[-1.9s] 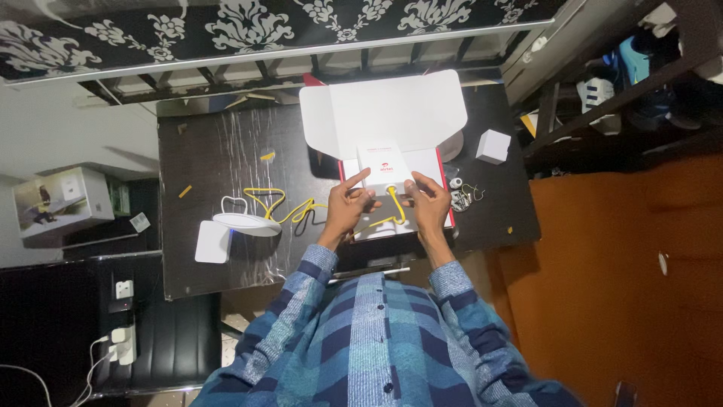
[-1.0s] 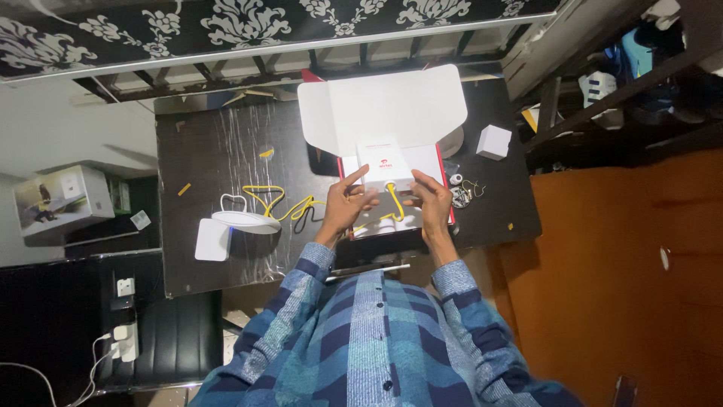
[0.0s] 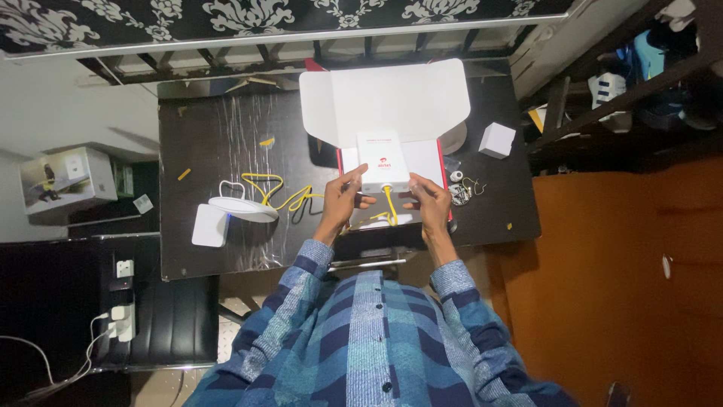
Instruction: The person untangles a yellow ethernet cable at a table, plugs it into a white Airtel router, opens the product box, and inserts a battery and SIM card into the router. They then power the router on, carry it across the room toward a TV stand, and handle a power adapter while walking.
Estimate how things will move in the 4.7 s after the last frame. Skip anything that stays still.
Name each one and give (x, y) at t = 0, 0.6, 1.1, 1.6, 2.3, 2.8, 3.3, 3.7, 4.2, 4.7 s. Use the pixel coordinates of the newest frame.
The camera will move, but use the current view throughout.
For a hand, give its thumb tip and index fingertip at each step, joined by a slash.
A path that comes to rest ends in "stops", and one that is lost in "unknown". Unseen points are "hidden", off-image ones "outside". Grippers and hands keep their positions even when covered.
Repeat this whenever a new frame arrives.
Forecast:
white rectangular Airtel router: (382, 159) (381, 174) (378, 177) (389, 168) (391, 171) (376, 175) (356, 178) (353, 185) (355, 189) (362, 184)
left hand: (359, 175)/(366, 165) (365, 207)/(366, 197) (354, 206)/(355, 191) (359, 187)/(367, 176) (368, 186)/(371, 175) (367, 187)/(352, 176) (359, 187)/(363, 189) (353, 200)/(361, 193) (353, 203)/(361, 190) (356, 197)/(357, 190)
right hand: (411, 184)/(409, 176) (407, 202)/(407, 195) (400, 199)/(402, 192) (409, 189)/(402, 185) (414, 189)/(408, 187) (393, 194)/(393, 188) (367, 211)/(375, 182) (358, 229)/(366, 194) (353, 233)/(367, 201) (384, 180)/(369, 204)

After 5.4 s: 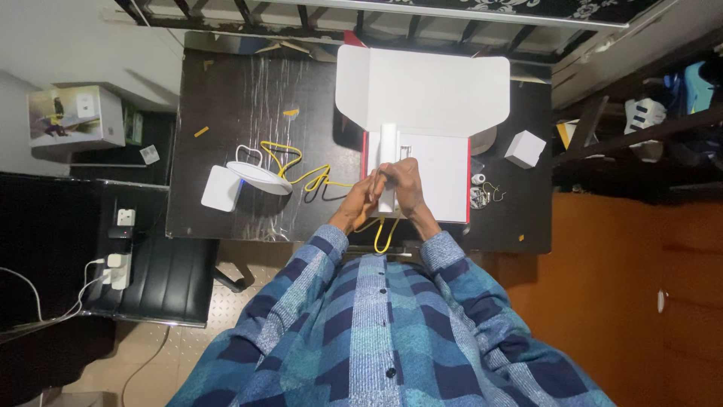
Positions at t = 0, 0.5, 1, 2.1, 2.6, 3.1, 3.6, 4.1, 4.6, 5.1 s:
white rectangular Airtel router: (386, 166) (387, 164) (387, 164) (388, 166) (391, 164) (395, 168) (407, 165) (427, 170) (432, 169) (437, 169)
left hand: (375, 173)/(385, 176) (380, 178)/(389, 173) (379, 178)/(389, 172) (377, 175)/(389, 171) (380, 170)/(388, 179) (395, 171)/(398, 174) (411, 172)/(408, 170) (406, 181)/(402, 169) (410, 199)/(403, 186) (406, 211)/(401, 196)
right hand: (387, 165)/(380, 191) (382, 156)/(376, 190) (381, 166)/(375, 191) (381, 166)/(376, 193) (385, 162)/(380, 190) (416, 173)/(415, 170) (417, 188)/(429, 164) (447, 195)/(450, 176) (452, 195)/(455, 187) (453, 200)/(458, 189)

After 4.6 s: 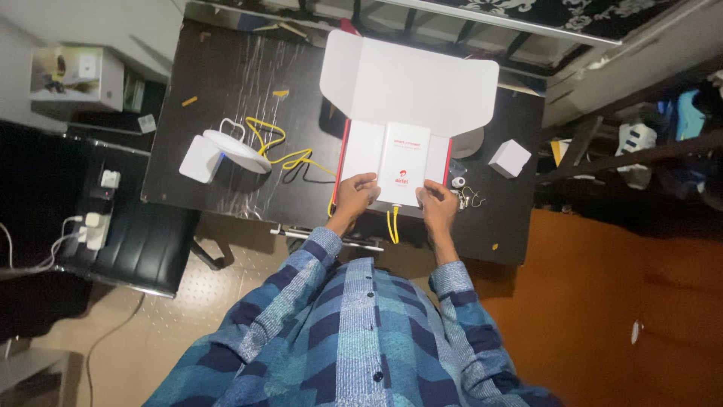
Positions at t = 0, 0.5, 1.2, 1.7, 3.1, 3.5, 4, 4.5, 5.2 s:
white rectangular Airtel router: (403, 164) (406, 163) (369, 168) stops
white rounded-square Airtel router: (238, 151) (238, 151) (238, 151) (238, 151) (238, 151) (238, 151) (219, 168) (240, 187) (236, 188)
left hand: (378, 190)/(374, 177) (371, 201)/(370, 186) (226, 194)/(229, 190) (162, 167)/(156, 162) (170, 166)/(166, 150) (171, 164)/(161, 147) (187, 146)/(196, 161) (207, 168)/(215, 167) (204, 169)/(199, 160)
right hand: (418, 190)/(423, 184) (414, 193)/(421, 183) (221, 195)/(220, 189) (188, 198)/(194, 165) (191, 205)/(193, 164) (177, 197)/(180, 164) (186, 140)/(183, 128) (234, 158)/(232, 157) (223, 162)/(237, 164)

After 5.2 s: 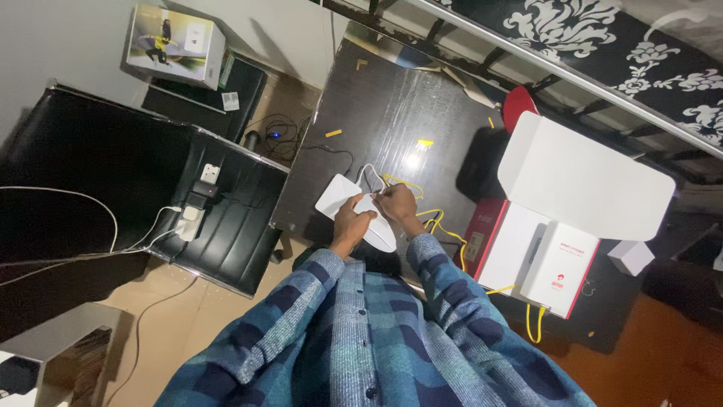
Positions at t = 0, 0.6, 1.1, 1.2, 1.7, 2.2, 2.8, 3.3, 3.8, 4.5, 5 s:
white rounded-square Airtel router: (376, 224) (376, 223) (377, 221) (377, 221) (379, 219) (380, 216) (395, 208) (408, 190) (404, 184) (392, 198) (393, 202)
left hand: (374, 214)/(361, 197) (376, 211)/(349, 196) (378, 209)/(352, 193) (379, 209)/(353, 194) (378, 208)/(364, 195) (378, 204)/(369, 193) (379, 177)/(373, 182) (389, 187)/(388, 168) (372, 181)/(382, 158) (371, 201)/(377, 180) (372, 210)/(385, 193)
right hand: (374, 197)/(382, 199) (377, 195)/(386, 199) (378, 195)/(386, 196) (379, 194)/(388, 196) (380, 193)/(389, 197) (379, 190)/(394, 193) (401, 228)/(411, 209) (417, 202)/(420, 195) (422, 204)/(429, 187) (413, 217)/(413, 204) (421, 204)/(415, 209)

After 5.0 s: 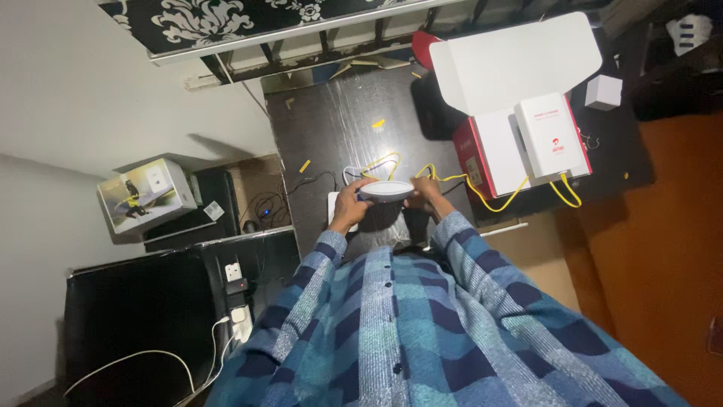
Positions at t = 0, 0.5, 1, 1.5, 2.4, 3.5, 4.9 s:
left hand: (373, 204)/(374, 183) (376, 194)/(370, 175) (382, 208)/(367, 184) (395, 220)/(382, 218) (624, 196)/(620, 185) (646, 143)/(614, 135) (648, 143)/(633, 135)
right hand: (410, 177)/(408, 185) (413, 169)/(406, 175) (418, 176)/(412, 188) (450, 188)/(442, 191) (633, 196)/(624, 186) (616, 147)/(602, 137) (619, 157)/(615, 147)

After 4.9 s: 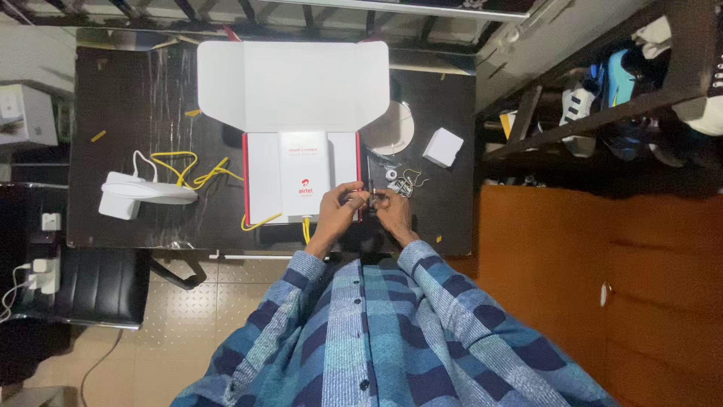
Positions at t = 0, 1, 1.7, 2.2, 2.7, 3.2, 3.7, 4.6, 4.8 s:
open red and white product box: (299, 132) (303, 123) (290, 124) (280, 119) stops
small white tape roll: (391, 174) (391, 174) (391, 174) (391, 174) (396, 167) (404, 170) (367, 171) (350, 178) (346, 180)
left hand: (362, 198)/(361, 186) (272, 163)/(267, 154) (256, 138)/(238, 128) (253, 143)/(230, 125) (299, 144)/(301, 133) (373, 177)/(374, 170) (375, 175)/(369, 162) (329, 161)/(332, 187) (336, 167)/(343, 189)
right hand: (375, 203)/(377, 192) (380, 102)/(380, 106) (345, 116)/(347, 123) (342, 115)/(338, 117) (395, 172)/(406, 154) (401, 172)/(405, 166) (377, 160)/(373, 177) (335, 166)/(350, 183) (331, 183)/(345, 181)

